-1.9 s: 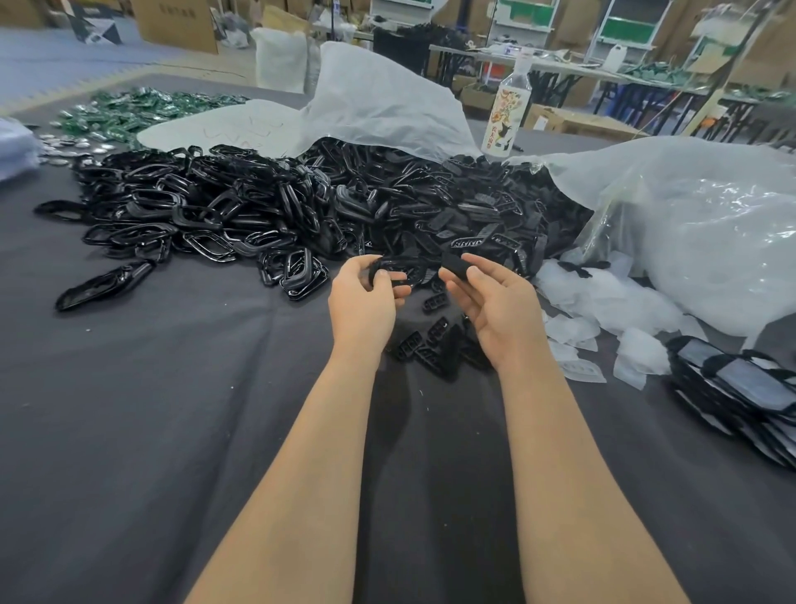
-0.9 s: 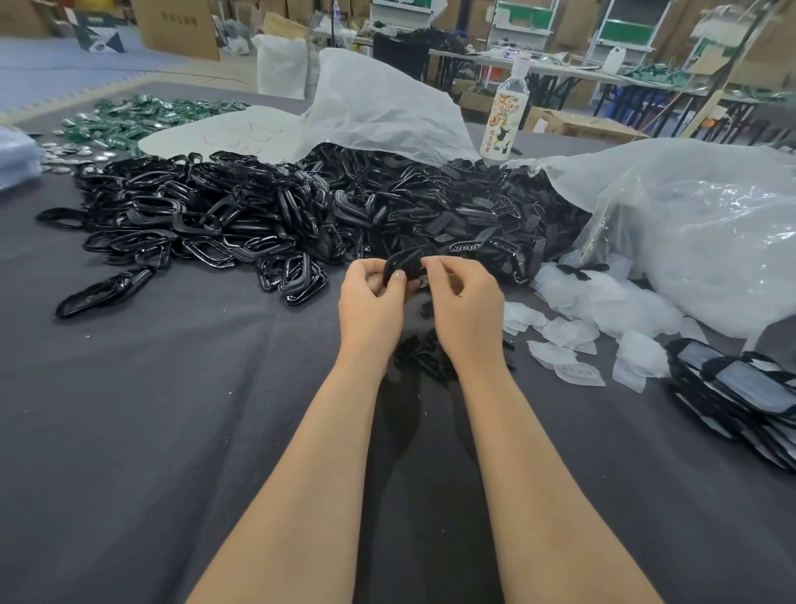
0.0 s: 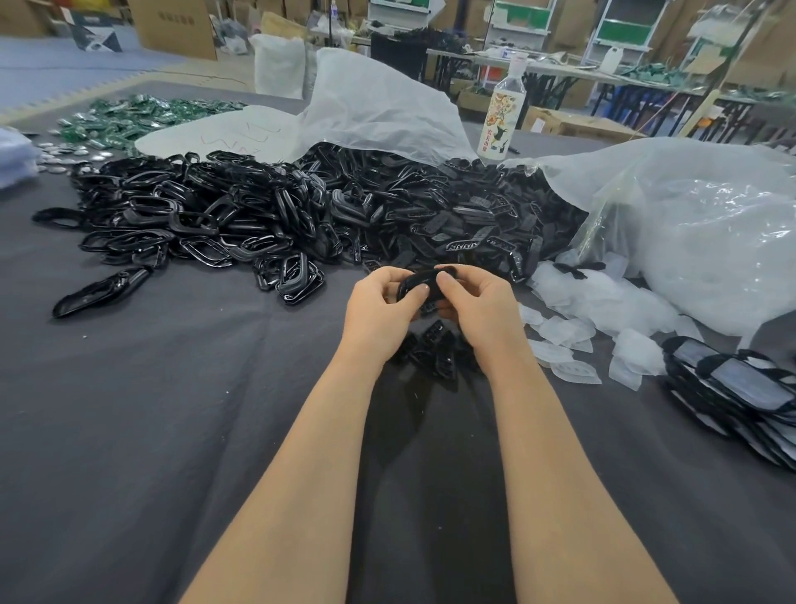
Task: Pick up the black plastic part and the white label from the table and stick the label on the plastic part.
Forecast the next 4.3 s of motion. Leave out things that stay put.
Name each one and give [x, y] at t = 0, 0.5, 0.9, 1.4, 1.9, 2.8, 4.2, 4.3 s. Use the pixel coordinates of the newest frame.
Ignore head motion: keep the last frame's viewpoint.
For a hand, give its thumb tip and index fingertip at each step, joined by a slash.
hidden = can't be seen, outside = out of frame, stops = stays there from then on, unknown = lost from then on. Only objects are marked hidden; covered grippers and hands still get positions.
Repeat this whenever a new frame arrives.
black oval plastic frame: [424, 281] [427, 279] [426, 277] [428, 284] [425, 288] [404, 278] stops
small black plastic insert: [425, 281] [429, 279] [427, 277] [429, 284] [426, 288] [407, 278] stops
translucent white label: hidden hidden hidden hidden hidden [476, 278] [470, 271] [459, 274]
left hand: [426, 285]/[425, 278] [423, 275]/[422, 282] [418, 276]/[418, 283] [425, 290]/[425, 288] [414, 288]/[418, 287] [393, 278]/[389, 268] stops
right hand: [440, 274]/[431, 270] [440, 267]/[436, 284] [437, 276]/[431, 284] [439, 277]/[435, 284] [435, 282]/[439, 284] [474, 283]/[468, 280] [493, 276]/[490, 272] [484, 277]/[481, 274]

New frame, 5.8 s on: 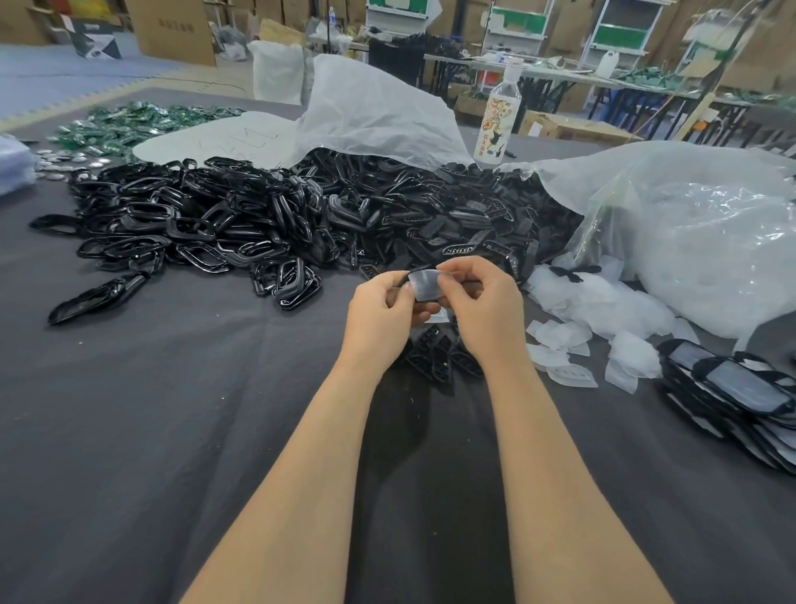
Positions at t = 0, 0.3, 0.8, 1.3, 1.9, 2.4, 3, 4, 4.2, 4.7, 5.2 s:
black oval plastic frame: [423, 283] [431, 278] [431, 280] [426, 283] [410, 276] [404, 275] [420, 280] [421, 284] [413, 279] [421, 285] [422, 289]
translucent white label: [425, 285] [432, 280] [432, 281] [428, 283] [413, 274] [407, 271] [422, 280] [423, 284] [416, 279] [423, 285] [423, 289]
left hand: [405, 285]/[428, 284] [411, 282]/[430, 289] [416, 272]/[432, 282] [419, 286]/[429, 281] [401, 280]/[412, 272] [399, 279]/[408, 272] [409, 285]/[421, 277] [411, 287]/[424, 281] [404, 284]/[416, 276] [411, 289]/[425, 285] [412, 295]/[426, 287]
right hand: [442, 276]/[436, 270] [444, 271]/[458, 263] [443, 269]/[443, 279] [443, 270]/[439, 284] [432, 273]/[438, 276] [429, 275]/[431, 277] [437, 270]/[437, 267] [440, 280]/[434, 275] [450, 272]/[444, 262] [442, 278]/[435, 280] [443, 278]/[433, 277]

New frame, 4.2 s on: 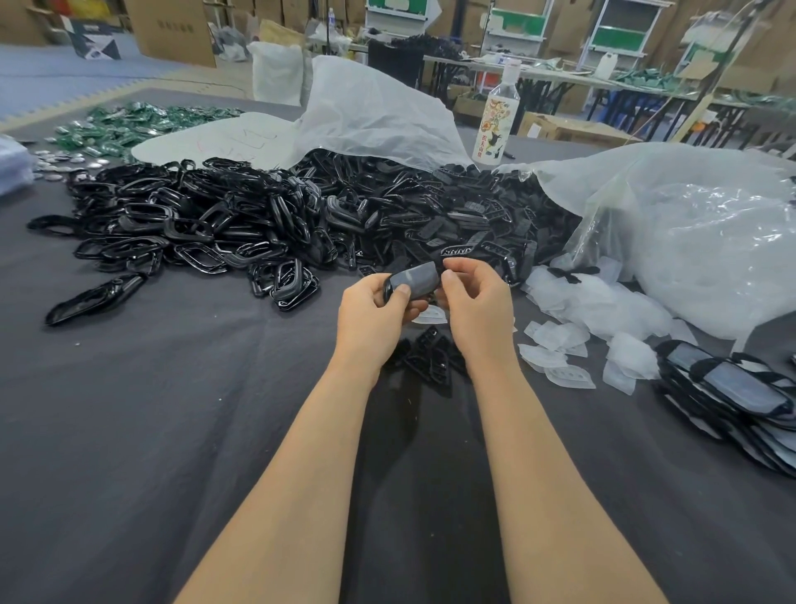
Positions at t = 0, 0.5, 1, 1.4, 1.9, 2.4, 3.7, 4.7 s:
left hand: [403, 285]/[414, 277] [409, 290]/[423, 286] [410, 296]/[424, 288] [411, 286]/[417, 278] [404, 287]/[416, 276] [405, 287]/[408, 280] [415, 294]/[417, 281] [419, 300]/[421, 286]
right hand: [448, 273]/[442, 263] [441, 279]/[433, 281] [441, 279]/[431, 278] [425, 276]/[416, 276] [421, 280]/[418, 279] [429, 283]/[427, 282] [444, 280]/[440, 280] [438, 286]/[434, 284]

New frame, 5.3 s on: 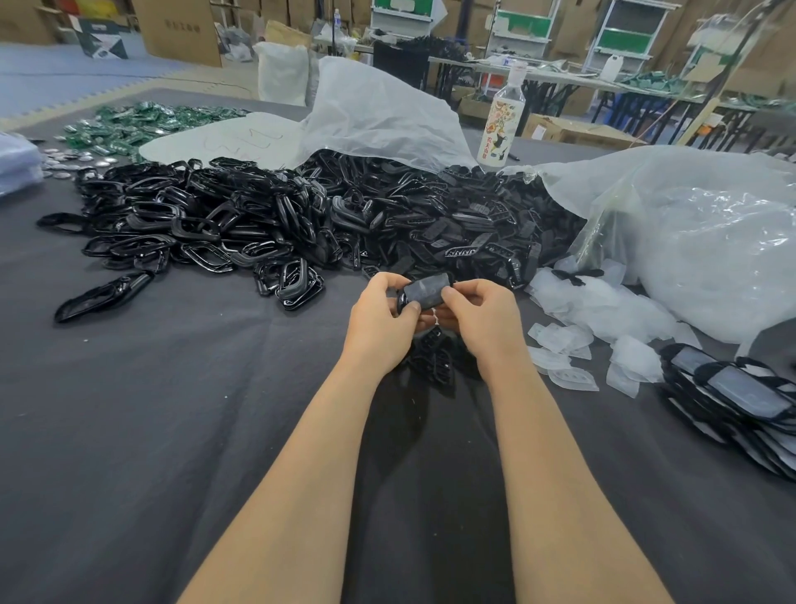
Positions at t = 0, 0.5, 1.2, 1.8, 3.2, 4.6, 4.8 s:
left hand: [410, 301]/[411, 285] [419, 292]/[423, 282] [403, 288]/[412, 281] [402, 288]/[413, 281] [417, 301]/[421, 291] [429, 312]/[432, 290] [427, 310]/[433, 287]
right hand: [445, 289]/[442, 290] [454, 284]/[451, 283] [447, 281]/[436, 282] [446, 283]/[435, 286] [424, 298]/[426, 287] [429, 292]/[429, 288] [426, 291]/[428, 287]

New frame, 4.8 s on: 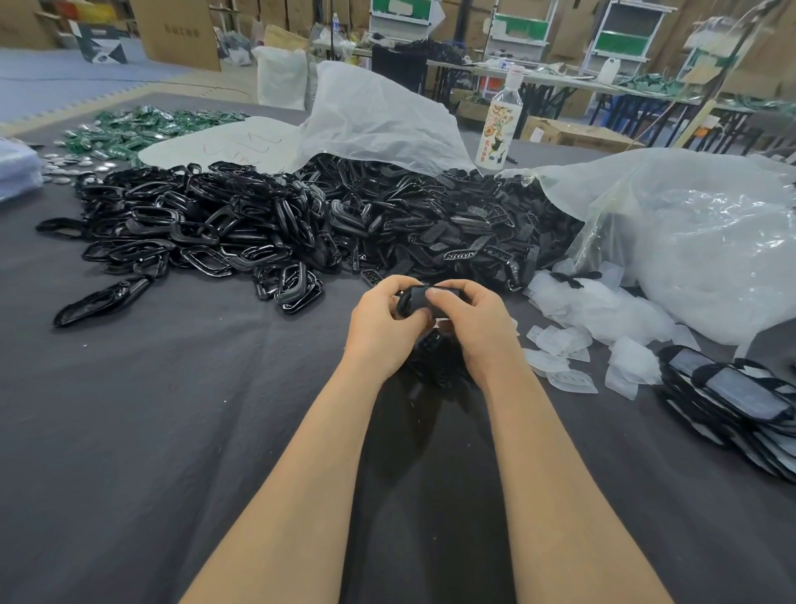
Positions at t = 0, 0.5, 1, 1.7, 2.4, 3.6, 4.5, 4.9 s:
left hand: [426, 314]/[432, 291] [420, 309]/[425, 288] [418, 297]/[421, 284] [409, 297]/[414, 286] [424, 300]/[420, 293] [411, 297]/[411, 288] [407, 301]/[404, 281] [413, 301]/[406, 275]
right hand: [425, 294]/[427, 290] [442, 295]/[422, 289] [444, 288]/[443, 285] [439, 288]/[437, 287] [428, 295]/[425, 287] [436, 293]/[431, 286] [432, 308]/[430, 291] [439, 302]/[426, 297]

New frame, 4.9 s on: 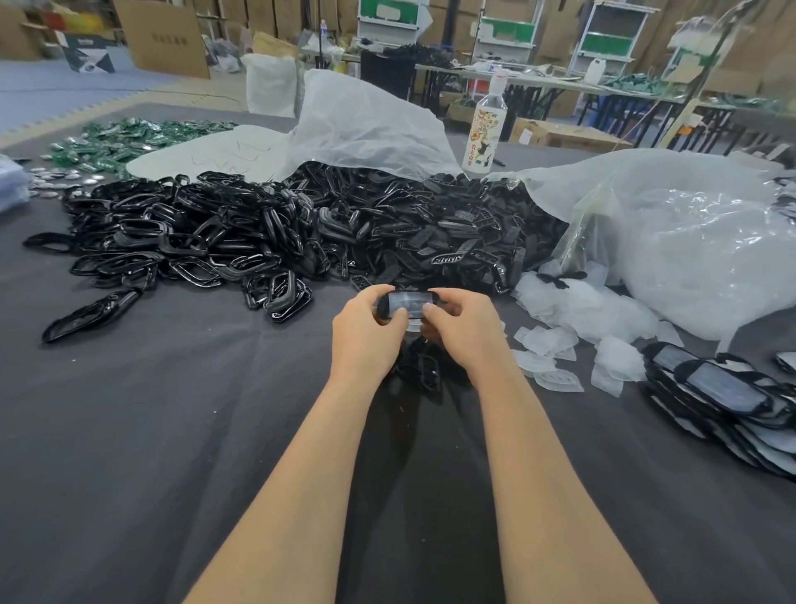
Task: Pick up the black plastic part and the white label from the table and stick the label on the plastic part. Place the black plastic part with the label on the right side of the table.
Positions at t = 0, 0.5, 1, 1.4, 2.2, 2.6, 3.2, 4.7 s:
black oval plastic frame: [409, 304] [668, 326] [708, 366] [718, 382] stops
translucent white label: [409, 304] [676, 327] [701, 358] [721, 381] stops
black oval plastic frame: [282, 293] [282, 293] [282, 293] [282, 293] [292, 294] [368, 280] [371, 281] [366, 284]
small black plastic insert: hidden hidden hidden hidden [411, 282] [437, 299] [414, 294] [428, 276]
left hand: [401, 306]/[393, 281] [654, 316]/[645, 303] [704, 350]/[678, 334] [487, 269]/[484, 260] [304, 305]/[289, 295] [362, 281]/[372, 292] [359, 283]/[363, 273] [342, 289]/[339, 278]
right hand: [426, 306]/[413, 302] [707, 336]/[705, 335] [762, 367]/[781, 360] [503, 286]/[496, 282] [404, 276]/[398, 274] [432, 290]/[423, 282] [403, 292]/[400, 299] [418, 280]/[425, 258]

